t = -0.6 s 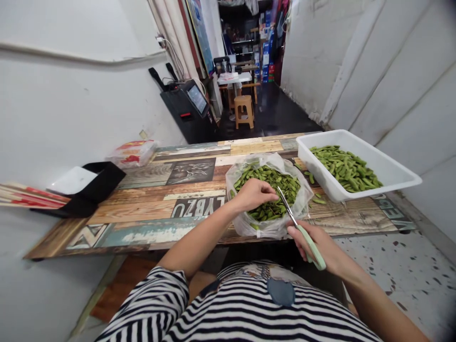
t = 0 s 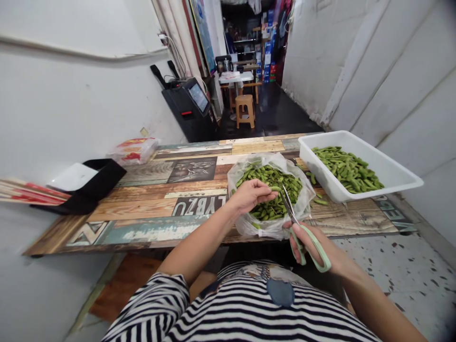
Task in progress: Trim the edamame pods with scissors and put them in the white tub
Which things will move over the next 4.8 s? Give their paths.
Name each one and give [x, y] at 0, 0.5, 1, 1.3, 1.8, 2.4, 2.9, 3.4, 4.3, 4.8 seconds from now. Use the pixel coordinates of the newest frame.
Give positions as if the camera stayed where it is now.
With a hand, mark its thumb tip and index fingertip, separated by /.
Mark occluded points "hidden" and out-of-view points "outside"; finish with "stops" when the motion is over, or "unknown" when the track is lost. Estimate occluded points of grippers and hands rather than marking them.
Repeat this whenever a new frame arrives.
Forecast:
left hand: [273, 190]/[267, 188] [272, 200]/[268, 196] [268, 185]/[266, 183] [276, 185]/[266, 191] [281, 195]/[270, 198] [284, 198]/[275, 196] [284, 200]/[276, 197] [280, 198]/[277, 197] [284, 193]/[277, 188] [283, 195]/[278, 193]
right hand: [290, 225]/[295, 247] [282, 228]/[292, 241] [291, 225]/[292, 238] [291, 224]/[292, 238] [283, 227]/[289, 237] [285, 220]/[290, 239] [298, 221]/[295, 234] [291, 231]/[294, 243] [292, 223]/[292, 243] [288, 223]/[296, 239]

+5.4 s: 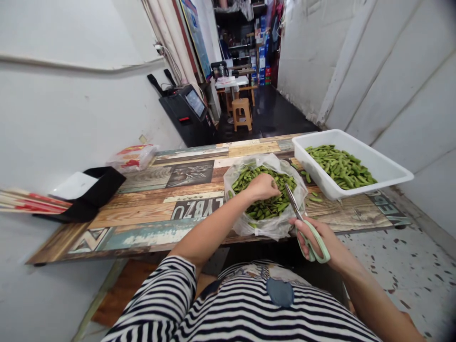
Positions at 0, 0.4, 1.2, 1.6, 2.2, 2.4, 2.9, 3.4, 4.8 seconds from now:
scissors with pale green handles: [304, 224] [298, 222] [294, 223] [297, 241] [318, 231] [312, 231] [296, 226] [293, 226] [297, 229]
handful of green edamame pods: [276, 191] [266, 187] [266, 191] [293, 152] hidden hidden hidden hidden hidden
handful of green edamame pods: hidden hidden hidden hidden hidden hidden [272, 196] [268, 190] [243, 193]
left hand: [279, 194]/[275, 193] [273, 194]/[271, 192] [281, 193]/[273, 193] [302, 146]/[300, 145] [283, 192]/[282, 195] [282, 199]/[281, 200] [276, 197]/[274, 203] [269, 187]/[263, 186] [249, 195]/[250, 194]
right hand: [293, 221]/[297, 235] [287, 220]/[295, 241] [284, 216]/[288, 234] [287, 240]/[285, 247] [309, 226]/[300, 228] [302, 226]/[295, 229] [285, 226]/[285, 234] [287, 220]/[280, 231] [287, 229]/[283, 233]

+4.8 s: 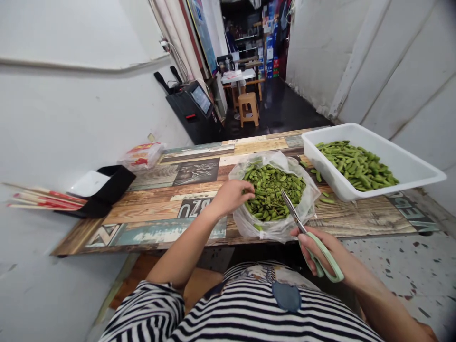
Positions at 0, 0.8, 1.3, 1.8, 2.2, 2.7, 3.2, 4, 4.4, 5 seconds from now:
scissors with pale green handles: [306, 234] [303, 235] [300, 233] [306, 232] [305, 235] [305, 235] [302, 229] [299, 232] stops
handful of green edamame pods: [249, 193] [268, 198] [269, 198] [248, 183] [269, 176] [251, 187] [269, 192] [271, 198] [265, 201] [255, 196]
left hand: [255, 195]/[256, 194] [277, 201]/[276, 203] [278, 195]/[273, 198] [253, 177]/[253, 177] [272, 180]/[270, 180] [252, 190]/[249, 190] [277, 193]/[270, 201] [279, 194]/[273, 197] [268, 193]/[264, 194] [262, 199]/[259, 201]
right hand: [295, 234]/[291, 236] [289, 237]/[297, 248] [289, 231]/[295, 248] [298, 228]/[291, 233] [295, 233]/[288, 237] [293, 235]/[287, 236] [291, 230]/[294, 243] [291, 225]/[294, 249] [284, 230]/[291, 243] [286, 232]/[287, 241]

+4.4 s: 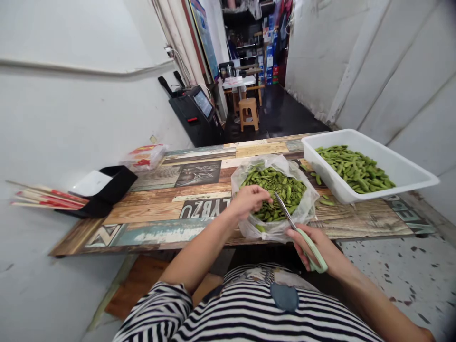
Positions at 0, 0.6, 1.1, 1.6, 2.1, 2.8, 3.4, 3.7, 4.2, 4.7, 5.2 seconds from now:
scissors with pale green handles: [298, 232] [299, 233] [301, 232] [305, 235] [300, 236] [324, 246] [311, 220] [311, 219] [312, 223] [311, 224] [309, 226]
handful of green edamame pods: [267, 201] [257, 197] [269, 203] [271, 197] [271, 203] hidden hidden hidden hidden hidden hidden
left hand: [270, 194]/[266, 195] [264, 200]/[261, 202] [281, 208]/[278, 208] [281, 194]/[275, 193] [284, 202]/[275, 202] [331, 140]/[323, 129] [272, 167]/[268, 160] [267, 160]/[268, 165] [262, 161]/[263, 167] [271, 165]/[268, 172] [256, 149]/[259, 154]
right hand: [286, 230]/[293, 243] [288, 233]/[289, 241] [290, 235]/[298, 247] [295, 232]/[286, 235] [285, 232]/[295, 247] [315, 243]/[303, 244] [302, 217]/[301, 225] [302, 216]/[300, 225] [302, 221]/[298, 225] [302, 222]/[297, 224] [299, 224]/[294, 225]

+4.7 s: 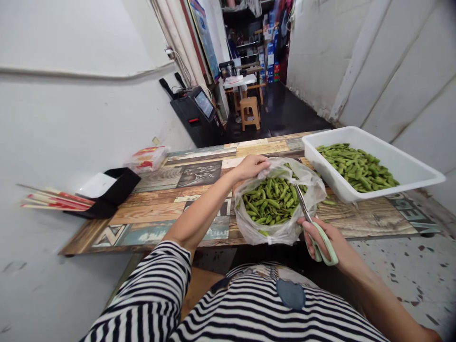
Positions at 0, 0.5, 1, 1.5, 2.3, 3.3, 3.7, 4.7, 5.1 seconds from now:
scissors with pale green handles: [311, 224] [310, 225] [311, 222] [311, 231] [300, 237] [299, 237] [302, 237] [303, 230] [303, 234]
handful of green edamame pods: hidden hidden hidden [269, 188] [273, 204] [274, 203] [266, 197] [281, 202] [277, 204]
left hand: [271, 164]/[268, 172] [256, 149]/[259, 154] [275, 190]/[264, 191] [273, 192]/[277, 189] [279, 204]/[276, 207] [278, 199]/[274, 199] [270, 193]/[264, 191] [285, 204]/[283, 205] [283, 208]/[279, 208]
right hand: [302, 222]/[297, 224] [299, 223]/[294, 225] [302, 218]/[300, 228] [301, 227]/[295, 229] [288, 240]/[287, 243] [290, 234]/[282, 234] [291, 238]/[285, 239] [292, 233]/[288, 230] [292, 238]/[295, 245]

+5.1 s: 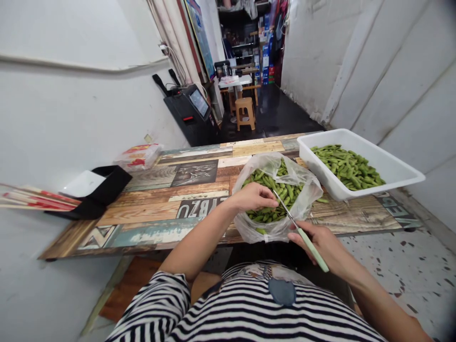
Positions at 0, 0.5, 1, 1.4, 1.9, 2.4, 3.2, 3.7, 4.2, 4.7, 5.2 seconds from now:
scissors with pale green handles: [299, 230] [303, 230] [304, 230] [299, 230] [302, 231] [299, 229] [298, 229] [301, 229] [302, 232] [309, 231] [312, 227]
handful of green edamame pods: [274, 201] [279, 204] [278, 212] [264, 206] [265, 190] [268, 195] [269, 198] [257, 205] [266, 211] [275, 187] hidden
left hand: [280, 205]/[276, 206] [280, 199]/[269, 197] [280, 207]/[269, 205] [267, 211]/[271, 199] [272, 197]/[270, 193] [276, 202]/[270, 203] [285, 196]/[274, 201] [265, 207]/[261, 207] [276, 215]/[272, 209] [281, 192]/[279, 193] [282, 196]/[281, 195]
right hand: [289, 234]/[292, 241] [297, 224]/[284, 229] [295, 227]/[286, 230] [289, 231]/[288, 237] [293, 232]/[288, 232] [287, 229]/[289, 239] [286, 228]/[286, 240] [292, 230]/[287, 232] [292, 234]/[288, 233] [300, 230]/[294, 232] [302, 226]/[299, 232]

